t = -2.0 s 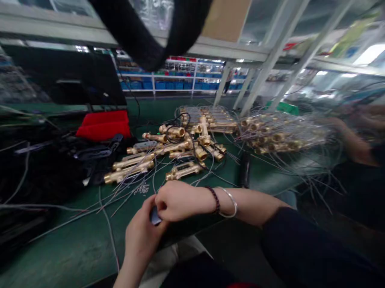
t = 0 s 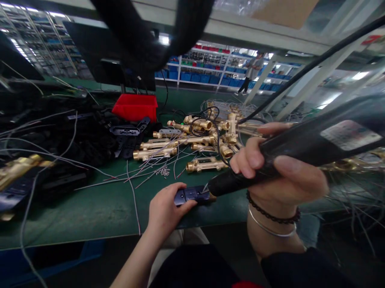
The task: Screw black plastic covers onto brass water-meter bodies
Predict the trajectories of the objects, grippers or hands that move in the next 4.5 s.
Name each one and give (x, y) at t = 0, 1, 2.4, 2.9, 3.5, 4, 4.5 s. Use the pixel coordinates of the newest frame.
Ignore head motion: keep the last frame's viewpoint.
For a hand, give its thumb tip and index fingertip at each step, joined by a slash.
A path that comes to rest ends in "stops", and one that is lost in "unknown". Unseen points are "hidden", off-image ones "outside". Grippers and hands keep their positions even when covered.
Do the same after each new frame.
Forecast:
brass meter body with black cover: (194, 196) (194, 197) (102, 191) outside outside stops
black electric screwdriver: (313, 146) (277, 135) hidden hidden hidden (276, 178) (276, 178)
brass meter body with grey plate and wires: (206, 165) (206, 165) (206, 165) (206, 165) (206, 165) (201, 170) (194, 193)
left hand: (188, 199)/(185, 187) (191, 201)/(186, 189) (101, 205)/(84, 195) outside (163, 159)/(166, 154) (181, 181)/(182, 172) (180, 201)/(190, 189)
right hand: (278, 159)/(271, 132) (234, 156)/(223, 132) unknown

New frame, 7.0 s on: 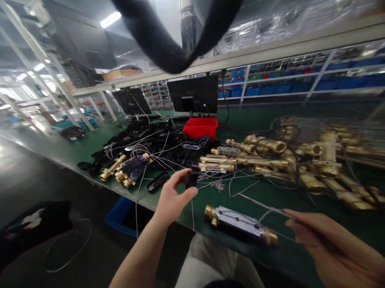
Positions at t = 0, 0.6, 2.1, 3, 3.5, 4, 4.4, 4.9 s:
black plastic cover: (192, 178) (237, 211) (213, 205) (223, 213) (223, 213) (228, 214) (244, 221) (255, 215)
left hand: (197, 187)/(193, 173) (235, 218)/(216, 181) (208, 203)/(221, 211) (219, 209)/(230, 219) (218, 208)/(228, 219) (236, 224)/(233, 203) (246, 233)/(244, 202) (258, 224)/(260, 199)

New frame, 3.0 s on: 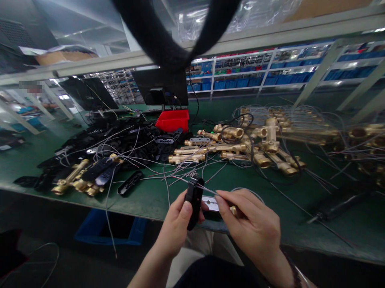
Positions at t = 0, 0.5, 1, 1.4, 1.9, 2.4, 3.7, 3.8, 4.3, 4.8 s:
black plastic cover: (194, 202) (194, 202) (199, 202) (212, 205) (221, 197) (224, 189) (209, 191) (208, 191) (208, 197) (209, 200)
left hand: (189, 200)/(202, 206) (189, 199)/(199, 206) (205, 210)/(204, 190) (215, 215)/(212, 187) (224, 203)/(224, 182) (222, 197)/(229, 176) (204, 198)/(211, 198) (200, 197)/(206, 197) (196, 197)/(201, 183) (191, 202)/(202, 191)
right hand: (219, 198)/(215, 196) (214, 205)/(207, 203) (221, 196)/(218, 189) (222, 192)/(227, 190) (234, 179)/(225, 178) (266, 185)/(259, 168) (221, 205)/(220, 191) (221, 203)/(220, 191) (221, 210)/(222, 200) (222, 208)/(218, 197)

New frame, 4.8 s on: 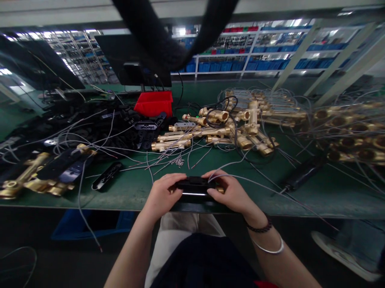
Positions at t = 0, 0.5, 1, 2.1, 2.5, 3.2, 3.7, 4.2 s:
brass meter body with grey plate and wires: (196, 194) (194, 185) (198, 189) (196, 193) (197, 193) (201, 193) stops
black plastic cover: (195, 186) (194, 177) (195, 184) (196, 189) stops
left hand: (177, 189)/(188, 178) (178, 179)/(187, 171) (177, 185)/(188, 176) (181, 181)/(189, 176) (194, 193)/(195, 179) (198, 196)/(196, 181) stops
right hand: (208, 191)/(204, 181) (207, 181)/(200, 175) (206, 192)/(207, 174) (206, 198)/(203, 191) (207, 197)/(203, 191) (185, 163)/(181, 162) (184, 161)/(183, 163) (203, 185)/(206, 183)

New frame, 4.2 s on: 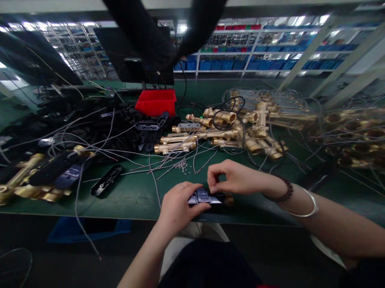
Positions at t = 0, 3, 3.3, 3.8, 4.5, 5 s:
black electric screwdriver: (319, 174) (332, 203) (328, 174) (332, 139) (300, 136) (293, 154)
left hand: (205, 204)/(203, 188) (193, 189)/(188, 167) (198, 198)/(194, 171) (205, 201)/(202, 182) (207, 203)/(203, 187) (204, 208)/(202, 189)
right hand: (211, 192)/(214, 190) (341, 181)/(323, 179) (343, 186)/(326, 161) (333, 166)/(288, 119) (234, 161)/(236, 143) (237, 174)/(225, 144)

